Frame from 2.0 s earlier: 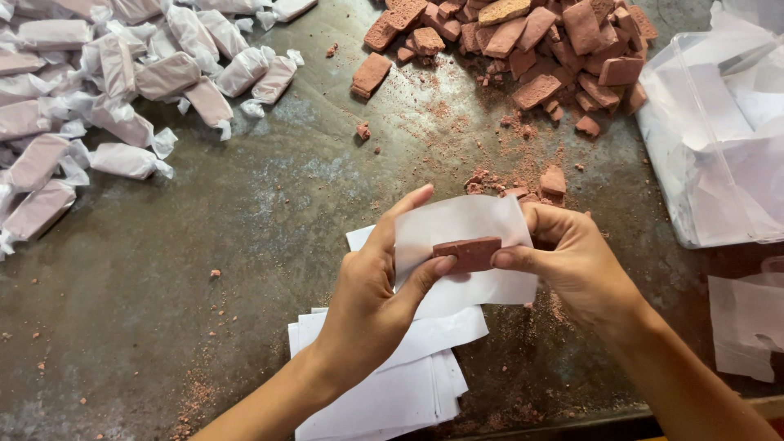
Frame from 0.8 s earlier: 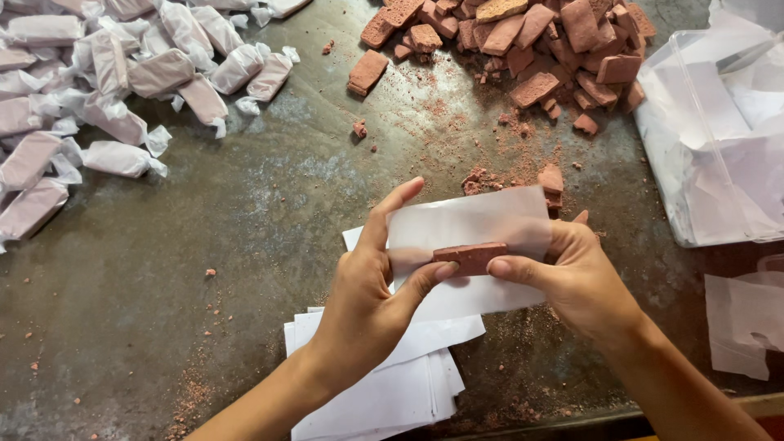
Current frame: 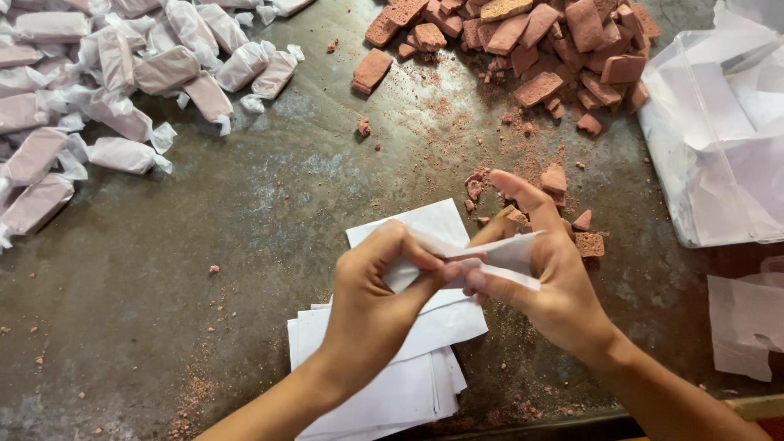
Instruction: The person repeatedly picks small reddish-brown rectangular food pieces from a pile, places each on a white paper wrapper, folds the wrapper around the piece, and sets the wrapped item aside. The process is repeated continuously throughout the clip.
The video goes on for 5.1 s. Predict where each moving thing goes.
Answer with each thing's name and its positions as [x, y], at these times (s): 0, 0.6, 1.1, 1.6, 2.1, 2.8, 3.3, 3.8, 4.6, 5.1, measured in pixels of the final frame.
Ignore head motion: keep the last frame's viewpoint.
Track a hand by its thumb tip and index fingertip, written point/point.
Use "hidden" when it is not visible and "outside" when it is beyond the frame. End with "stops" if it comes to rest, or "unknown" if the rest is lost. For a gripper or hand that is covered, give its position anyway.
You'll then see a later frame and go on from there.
reddish-brown rectangular food piece: [461, 261] [471, 259] [491, 278] [366, 184] [236, 86] stops
white paper wrapper: [472, 257] [471, 257] [493, 277] hidden hidden hidden hidden hidden hidden hidden
reddish-brown rectangular food piece: [538, 89] [538, 89] [538, 89] [538, 89] [539, 138] [489, 201] [486, 191] [498, 188] [511, 214] [446, 246]
white paper wrapper: [410, 233] [410, 233] [410, 233] [410, 233] [422, 262] [448, 265] [450, 265] [451, 256] [448, 273] [440, 241]
left hand: [456, 265]/[425, 255] [456, 281]/[459, 243] [467, 300]/[452, 301] [394, 225]/[368, 184] [392, 228]/[394, 209] [426, 243]/[385, 229] [429, 239]/[361, 255] [424, 234]/[390, 237] [435, 244]/[424, 216] [446, 252]/[438, 214]
right hand: [472, 292]/[491, 176] [517, 259]/[522, 250] [512, 257]/[542, 253] [576, 123]/[559, 92] [541, 147]/[538, 111] [484, 222]/[472, 195] [486, 223]/[478, 199] [496, 205]/[493, 208] [519, 234]/[510, 219] [462, 263]/[505, 161]

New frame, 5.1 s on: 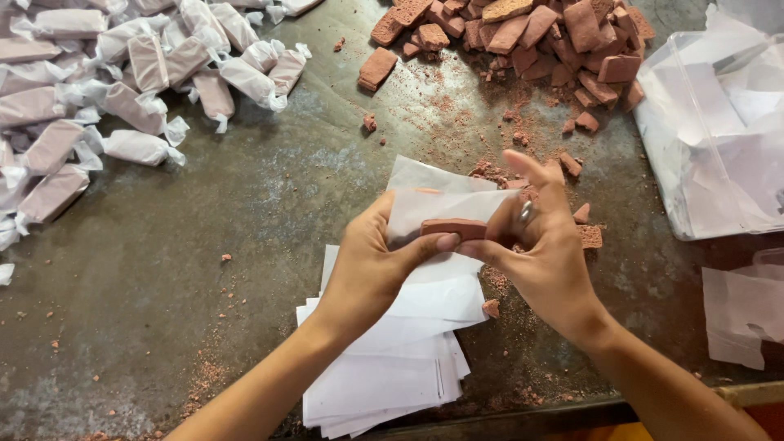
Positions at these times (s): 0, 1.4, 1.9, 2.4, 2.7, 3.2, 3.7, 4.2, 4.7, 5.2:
reddish-brown rectangular food piece: [453, 229] [452, 230] [473, 232] [474, 230] [496, 255] [488, 246] [361, 99] hidden hidden hidden
white paper wrapper: [451, 218] [454, 233] [473, 232] [475, 230] [496, 255] [489, 246] [369, 98] hidden hidden hidden
reddish-brown rectangular food piece: [377, 67] [377, 67] [377, 67] [377, 67] [377, 67] [377, 67] [377, 67] [377, 67] [407, 151] [439, 242]
white paper wrapper: [435, 181] [435, 181] [435, 181] [435, 181] [435, 181] [435, 181] [441, 202] [443, 218] [396, 190] [418, 220]
left hand: [453, 238]/[444, 204] [454, 237]/[421, 176] [451, 249]/[451, 217] [447, 243]/[450, 242] [481, 290]/[450, 273] [459, 258]/[443, 248] [334, 168]/[336, 143] [416, 210]/[393, 214] [362, 172]/[351, 165] [433, 223]/[423, 198]
right hand: [466, 251]/[508, 154] [480, 234]/[474, 210] [499, 234]/[503, 228] [511, 215]/[521, 219] [498, 231]/[520, 218] [515, 239]/[540, 245] [507, 203]/[497, 189] [480, 174]/[475, 171] [418, 131]/[417, 107] [446, 236]/[448, 180]

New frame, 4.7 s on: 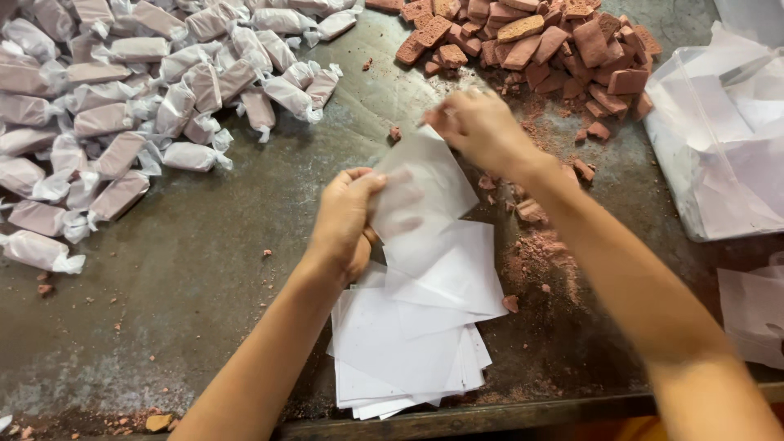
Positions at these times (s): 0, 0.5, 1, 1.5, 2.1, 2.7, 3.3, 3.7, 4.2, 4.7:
reddish-brown rectangular food piece: [433, 154] [464, 235] [472, 221] [465, 215] [465, 218] [455, 216] [469, 211] [482, 213] hidden hidden
white paper wrapper: [420, 190] [441, 213] [462, 221] [459, 208] [464, 214] [466, 200] [469, 212] [482, 213] hidden hidden
left hand: [392, 172]/[381, 167] [457, 215]/[447, 195] [470, 228]/[452, 181] [462, 226]/[441, 169] [458, 210]/[440, 165] [444, 199]/[418, 209] [462, 223]/[461, 195] [459, 218]/[456, 234] [395, 165]/[377, 114] [430, 247]/[407, 186]
right hand: [439, 139]/[438, 117] [469, 228]/[469, 178] [483, 229]/[474, 201] [482, 226]/[476, 209] [482, 228]/[472, 210] [488, 234]/[503, 141] [500, 217]/[511, 206] [525, 200]/[523, 206] [583, 144]/[576, 135] [606, 166]/[600, 131]

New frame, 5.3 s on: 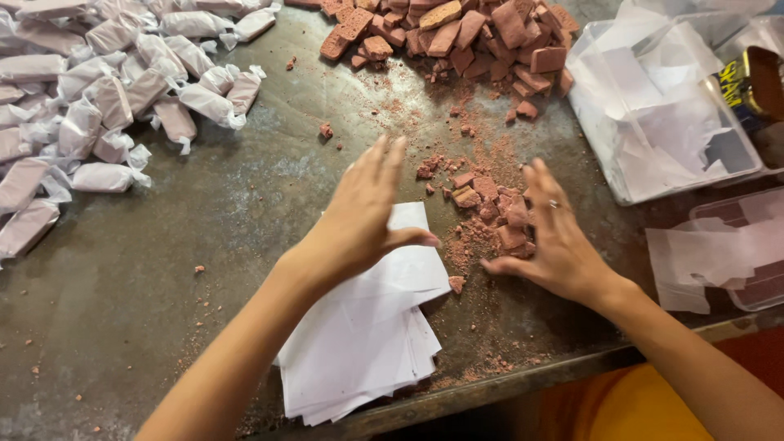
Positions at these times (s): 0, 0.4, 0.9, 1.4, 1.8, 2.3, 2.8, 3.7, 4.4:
reddish-brown rectangular food piece: hidden hidden hidden [441, 112] [441, 112] [443, 144] [410, 229] [490, 129] [477, 142]
white paper wrapper: [404, 257] [404, 257] [404, 257] [404, 257] [392, 213] [390, 207] [386, 224] [445, 155] [413, 183]
left hand: [437, 245]/[400, 142] [544, 193]/[530, 100] [469, 130]/[496, 98] [420, 126]/[413, 120] [355, 197]/[356, 187] [354, 170]/[343, 199] [382, 179]/[359, 190] [372, 183]/[335, 152] [375, 196]/[345, 166]
right hand: [489, 275]/[526, 166] [570, 137]/[581, 107] [562, 135]/[564, 113] [551, 146]/[546, 136] [492, 132]/[475, 127] [446, 156]/[454, 134] [430, 218]/[426, 208] [512, 132]/[517, 122] [502, 144]/[502, 135]

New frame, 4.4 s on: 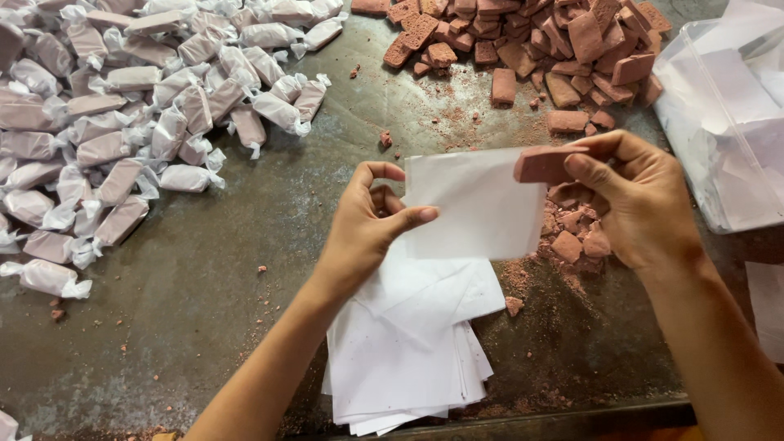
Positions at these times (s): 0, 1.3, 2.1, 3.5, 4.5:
reddish-brown rectangular food piece: [549, 164] [481, 220] [489, 218] [493, 230] [508, 233]
white paper wrapper: [473, 203] [462, 202] [484, 215] [493, 231] [503, 234]
left hand: [432, 214]/[403, 180] [442, 202]/[428, 184] [472, 232]/[464, 211] [478, 242]/[475, 228] [461, 234]/[460, 235]
right hand: [576, 164]/[576, 155] [493, 208]/[495, 202] [496, 218]/[494, 207] [493, 254]/[501, 230] [541, 228]/[552, 224]

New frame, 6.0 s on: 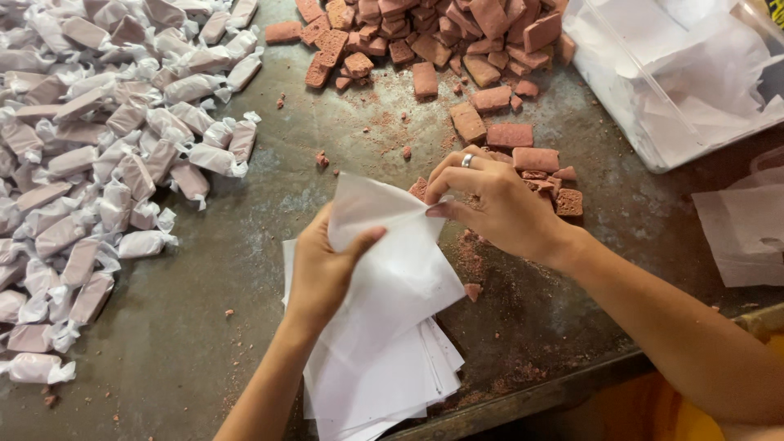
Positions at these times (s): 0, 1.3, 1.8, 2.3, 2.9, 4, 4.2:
tan-brown rectangular food piece: [468, 123] [386, 224] [397, 212] [404, 217] [427, 212] [405, 233] [424, 223]
white paper wrapper: [386, 227] [374, 205] [380, 212] [405, 220] [428, 214] [403, 233] [422, 223]
left hand: [392, 231]/[350, 196] [359, 216]/[370, 208] [379, 219]/[371, 201] [394, 227]/[392, 216] [336, 217]/[328, 185] [399, 254]/[388, 224] [400, 257]/[391, 214]
right hand: [432, 205]/[434, 204] [406, 250]/[387, 208] [412, 211]/[412, 192] [430, 208]/[430, 208] [447, 205]/[441, 199] [437, 228]/[435, 218] [449, 198]/[451, 195]

